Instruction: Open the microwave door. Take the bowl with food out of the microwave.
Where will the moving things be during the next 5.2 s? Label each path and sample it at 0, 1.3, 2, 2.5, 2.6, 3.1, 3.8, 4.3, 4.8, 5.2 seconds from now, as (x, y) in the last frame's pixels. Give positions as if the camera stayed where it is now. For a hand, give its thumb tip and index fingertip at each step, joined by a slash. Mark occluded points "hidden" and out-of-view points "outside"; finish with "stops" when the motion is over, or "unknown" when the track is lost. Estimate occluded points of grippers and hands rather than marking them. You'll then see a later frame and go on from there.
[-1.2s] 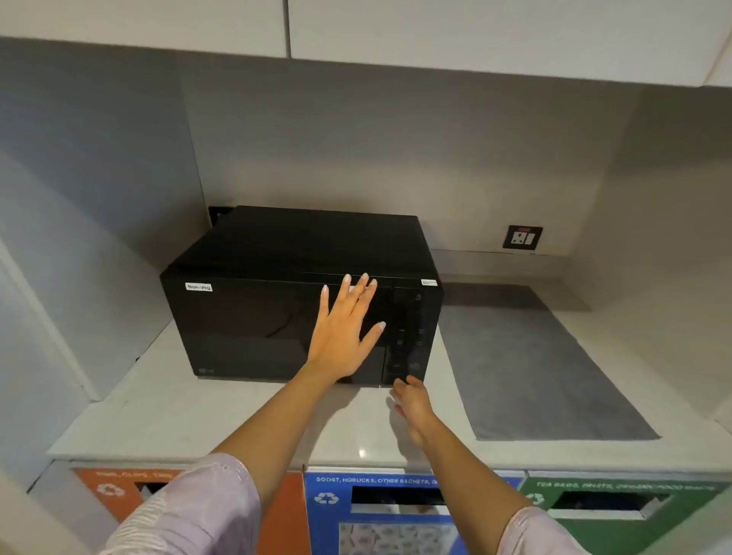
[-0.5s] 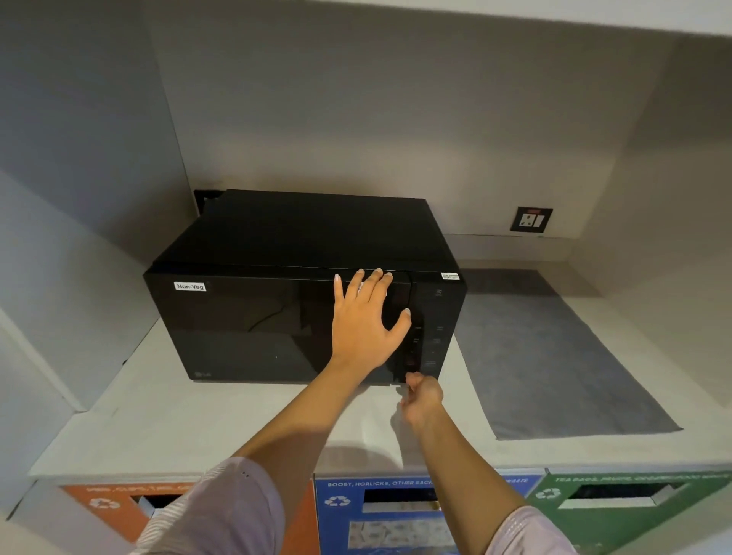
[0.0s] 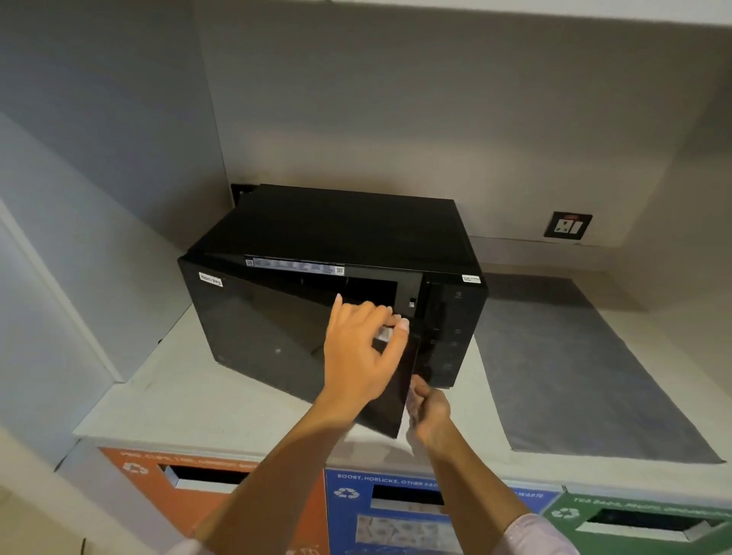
black microwave door: (300, 346) (105, 433) (113, 419) stops
small glass bowl of orange food: hidden (322, 284) (322, 284) (322, 284) (322, 284) (325, 284) (315, 323) (353, 375) (454, 408) (534, 399)
left hand: (399, 317)/(397, 326) (141, 368)/(91, 333) (270, 348)/(254, 321) (313, 299)/(293, 285) (313, 291)/(295, 279) (318, 296)/(311, 282) (314, 342)/(294, 314) (351, 402)/(333, 364) (456, 441)/(432, 399) (538, 430)/(509, 391)
right hand: (418, 391)/(410, 380) (113, 409)/(114, 420) (289, 353)/(287, 331) (344, 305)/(348, 288) (343, 299)/(347, 282) (341, 286)/(336, 283) (339, 321)/(335, 319) (381, 374)/(377, 374) (485, 407)/(479, 414) (562, 403)/(559, 410)

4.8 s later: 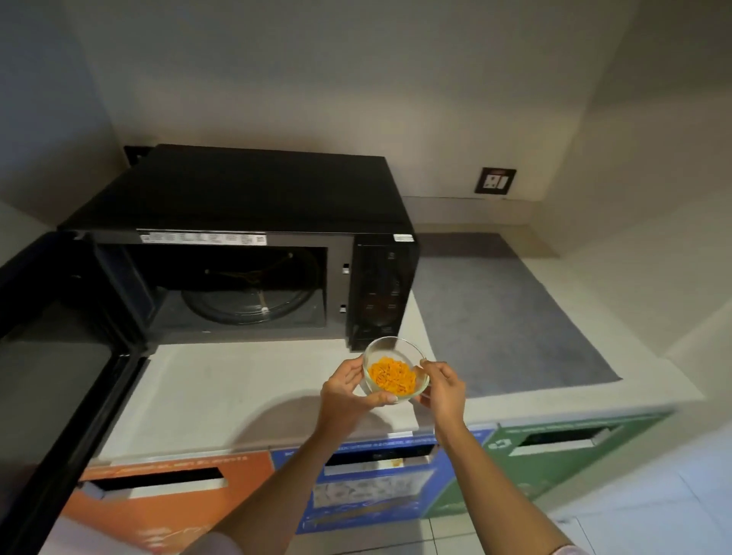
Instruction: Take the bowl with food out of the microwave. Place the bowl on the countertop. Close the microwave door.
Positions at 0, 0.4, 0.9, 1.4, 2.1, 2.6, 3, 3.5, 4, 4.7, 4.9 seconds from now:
black microwave door: (48, 383) (48, 383) (48, 383) (48, 383) (48, 383) (48, 383) (48, 383) (48, 383) outside (112, 445) (166, 401)
small glass bowl of orange food: (395, 370) (469, 350) (506, 314) (499, 295) (500, 295) (494, 300) stops
left hand: (397, 402)/(372, 364) (473, 378)/(446, 345) (508, 334)/(493, 308) (508, 303)/(486, 286) (505, 293)/(480, 267) (501, 223)/(495, 186) (325, 187)/(310, 145) (166, 262)/(100, 225) (127, 284)/(24, 249) (176, 262)/(71, 247) (194, 252)/(76, 231)
right hand: (424, 364)/(419, 371) (493, 349)/(490, 356) (524, 325)/(521, 321) (514, 301)/(506, 299) (525, 284)/(530, 275) (497, 198)/(495, 178) (341, 171)/(335, 139) (233, 238)/(230, 203) (231, 248)/(228, 209) stops

